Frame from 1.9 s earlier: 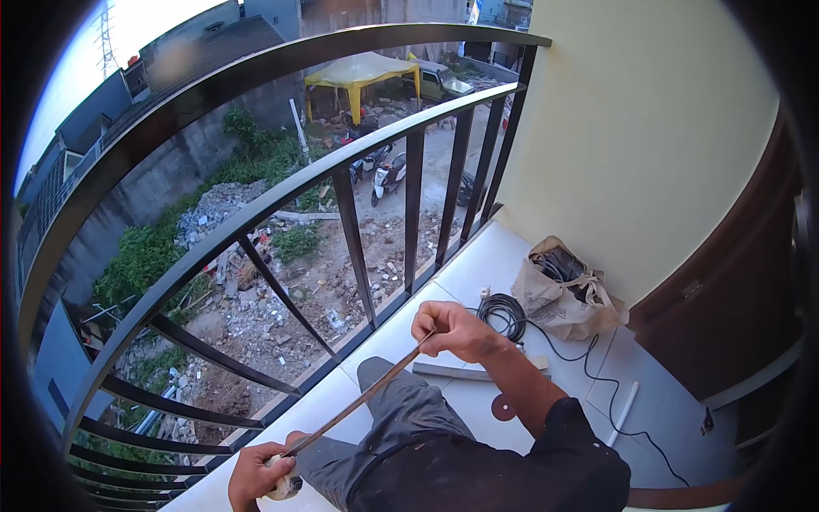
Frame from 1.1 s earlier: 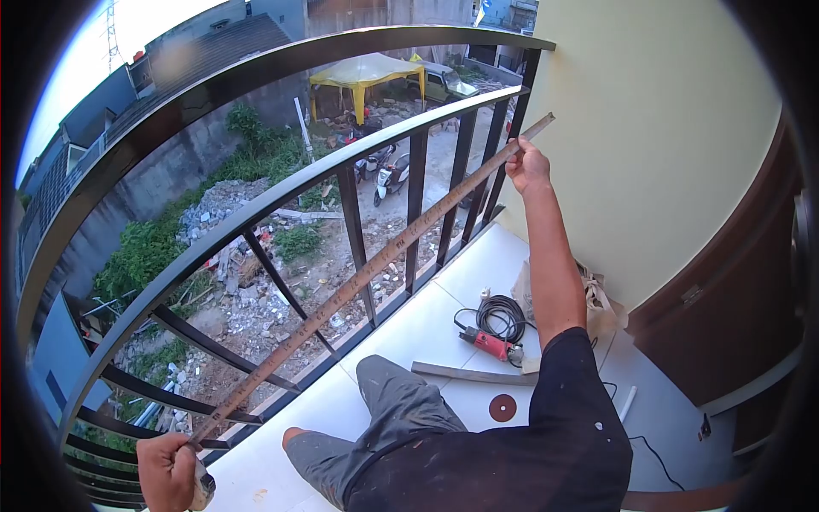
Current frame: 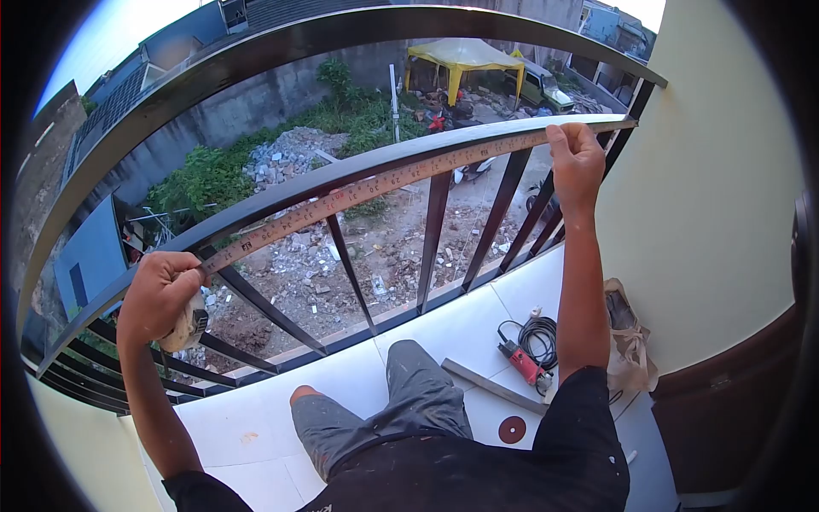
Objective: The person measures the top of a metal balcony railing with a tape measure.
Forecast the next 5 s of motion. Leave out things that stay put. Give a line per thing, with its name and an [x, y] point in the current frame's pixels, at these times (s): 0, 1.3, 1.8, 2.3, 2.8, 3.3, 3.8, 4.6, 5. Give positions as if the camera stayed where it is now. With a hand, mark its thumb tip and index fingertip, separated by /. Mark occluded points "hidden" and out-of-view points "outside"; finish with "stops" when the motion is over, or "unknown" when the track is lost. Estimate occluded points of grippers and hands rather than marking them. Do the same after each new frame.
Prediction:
cream tape measure with rusty blade: [187, 326] [187, 327] [188, 324] [191, 329] [203, 345] [238, 384] [215, 418] [331, 426] [410, 277]
left hand: [194, 276]/[198, 288] [202, 282]/[205, 289] [201, 279]/[203, 288] [205, 285]/[208, 293] [214, 303]/[218, 304] [250, 350]/[251, 347] [236, 394]/[233, 393] [287, 398]/[324, 397] [77, 365]/[87, 336]
right hand: [554, 128]/[555, 136] [358, 169]/[369, 159] [390, 161]/[394, 149] [386, 158]/[389, 153] [385, 150]/[394, 145] [578, 184]/[567, 190] [567, 211]/[584, 212] [298, 406]/[284, 360] [380, 261]/[411, 256]

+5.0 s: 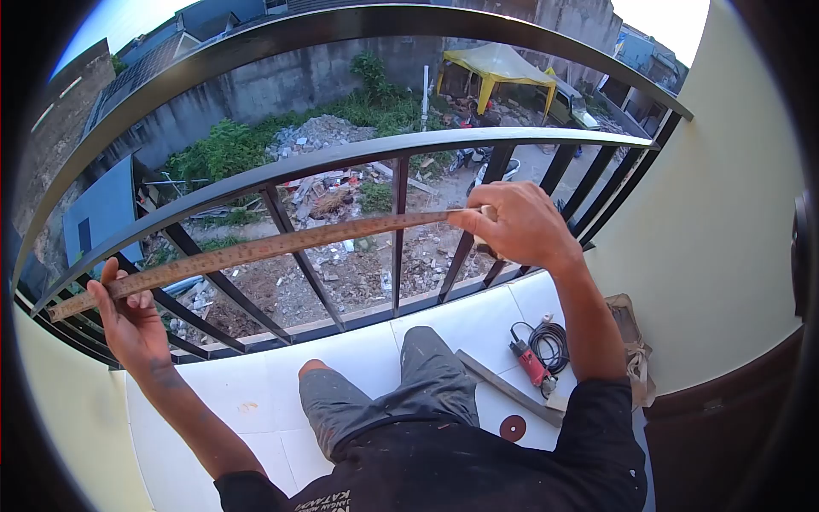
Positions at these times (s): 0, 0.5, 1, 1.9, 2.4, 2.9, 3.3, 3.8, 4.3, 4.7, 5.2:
cream tape measure with rusty blade: [491, 230] [515, 171] [513, 175] [545, 179] [551, 178] [558, 178] [564, 178] [557, 178] [503, 202] [504, 206] [461, 209]
left hand: [93, 287]/[114, 258] [67, 254]/[73, 252] [69, 246]/[75, 244] [76, 245]/[83, 243] [82, 240]/[87, 236] [83, 244]/[89, 241] [86, 245]/[91, 243] [85, 250]/[89, 250] [84, 260]/[78, 281] [76, 271]/[69, 285] [76, 269]/[71, 276]
right hand: [458, 219]/[478, 222] [476, 136]/[496, 146] [473, 135]/[497, 145] [508, 136]/[528, 145] [516, 132]/[534, 148] [525, 133]/[543, 149] [536, 134]/[551, 151] [531, 137]/[548, 151] [532, 134]/[549, 145] [539, 133]/[552, 132] [529, 133]/[548, 144]

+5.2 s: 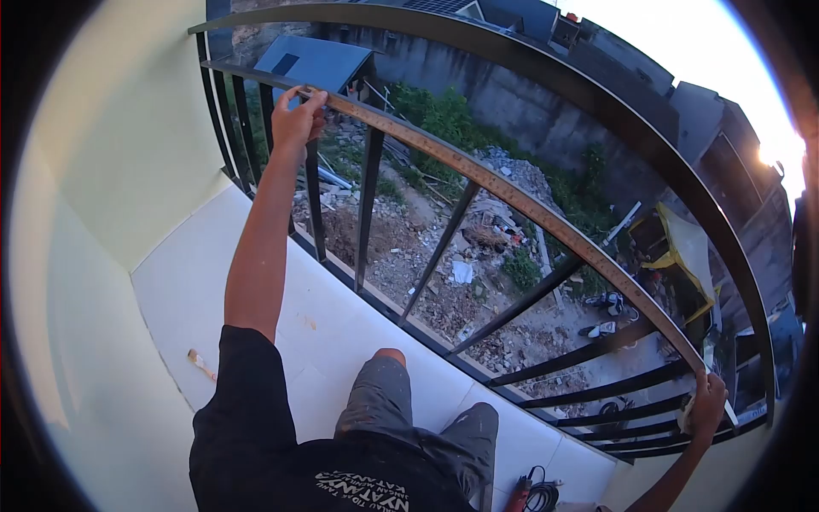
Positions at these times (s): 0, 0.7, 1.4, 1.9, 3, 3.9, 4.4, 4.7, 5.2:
cream tape measure with rusty blade: [690, 415] [696, 411] [698, 414] [679, 457] [622, 395] [599, 284] [602, 286] stops
left hand: [325, 94]/[306, 90] [307, 92]/[299, 89] [320, 89]/[309, 90] [310, 94]/[301, 91] [258, 78]/[270, 85] [291, 85]/[293, 85] [303, 91]/[291, 96] [305, 93]/[300, 100] [300, 91]/[295, 91]
right hand: [705, 370]/[704, 384] [702, 372]/[698, 389] [704, 370]/[704, 385] [683, 417]/[682, 416] [622, 349]/[621, 361] [578, 230]/[588, 255] stops

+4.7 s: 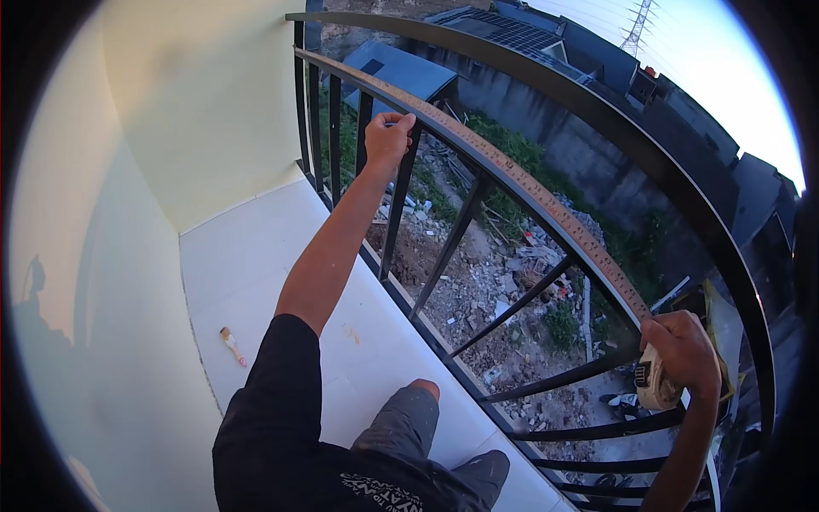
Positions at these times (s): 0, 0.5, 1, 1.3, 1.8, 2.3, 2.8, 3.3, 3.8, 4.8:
cream tape measure with rusty blade: [657, 379] [658, 380] [658, 381] [659, 380] [652, 415] [588, 508] outside outside outside [572, 263]
left hand: [414, 117]/[406, 123] [408, 114]/[402, 112] [413, 116]/[408, 109] [413, 117]/[407, 113] [402, 118]/[394, 121] [397, 115]/[412, 120] [397, 110]/[414, 113] [404, 114]/[420, 123] [406, 114]/[422, 123] [402, 114]/[337, 84]
right hand: [649, 326]/[651, 348] [649, 326]/[650, 349] [648, 327]/[650, 348] [647, 328]/[650, 348] [656, 353]/[654, 376] [595, 472]/[589, 475] [537, 501]/[530, 501] [523, 510]/outside [501, 505]/outside [537, 206]/[539, 251]

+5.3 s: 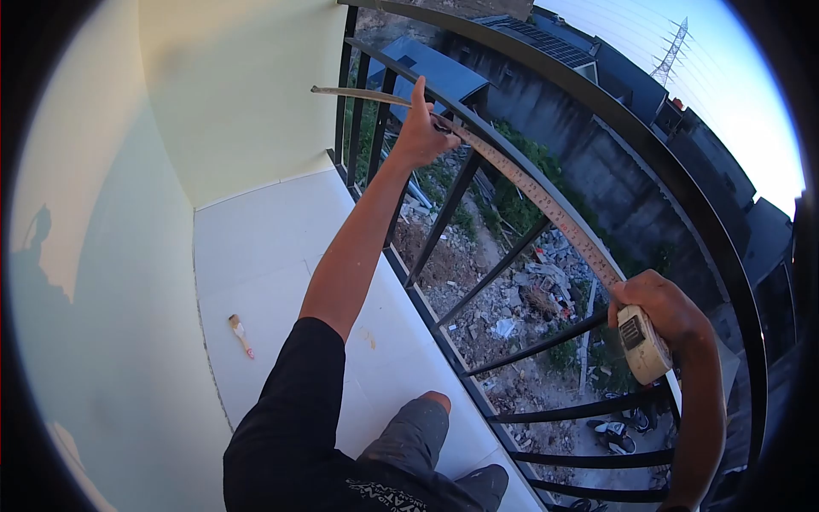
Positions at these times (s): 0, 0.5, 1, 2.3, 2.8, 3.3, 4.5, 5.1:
cream tape measure with rusty blade: [642, 343] [631, 391] [668, 443] [654, 341] stops
left hand: [456, 132]/[416, 78] [411, 90]/[383, 91] [420, 71]/[424, 76] [454, 90]/[448, 102] [473, 127]/[467, 133] [476, 127]/[472, 131] [463, 146]/[460, 147] [472, 135]/[467, 138]
right hand: [618, 287]/[615, 326] [613, 339]/[605, 374] [660, 398]/[647, 420] [637, 288]/[634, 321] [636, 286]/[634, 321] [636, 292]/[633, 321] [634, 286]/[634, 320] [633, 283]/[633, 319]

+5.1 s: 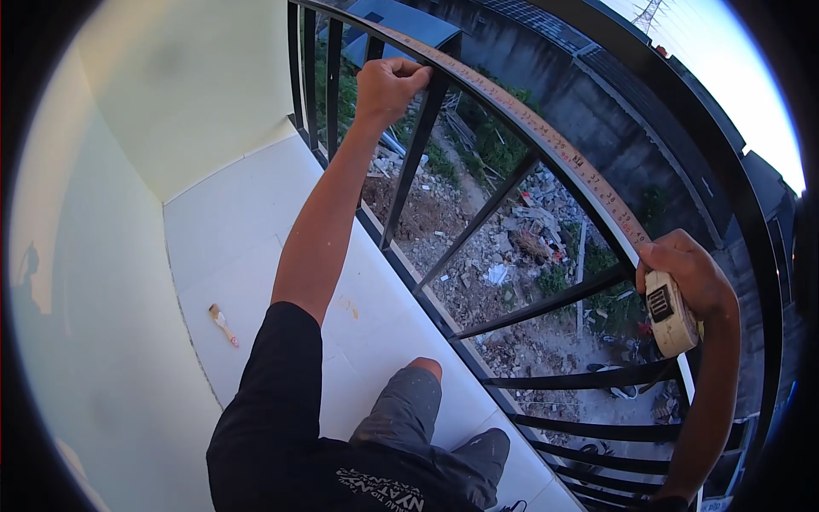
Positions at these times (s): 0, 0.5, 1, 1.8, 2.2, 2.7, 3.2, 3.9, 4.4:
cream tape measure with rusty blade: [669, 314] [671, 315] [590, 484] outside outside [598, 497] [654, 511] [632, 389] [658, 385]
left hand: [427, 70]/[422, 76] [419, 102]/[411, 105] [358, 109]/[404, 112] outside/[555, 493] [539, 507]/[542, 492] [542, 432]/[538, 423] [624, 439]/[612, 433] [657, 366]/[645, 364] [684, 360]/[670, 360]
right hand: [643, 245]/[643, 290] [646, 246]/[645, 292] [589, 427]/[578, 441] [552, 500]/[532, 497] [588, 509]/[581, 502] outside outside outside [681, 485]/[677, 485]

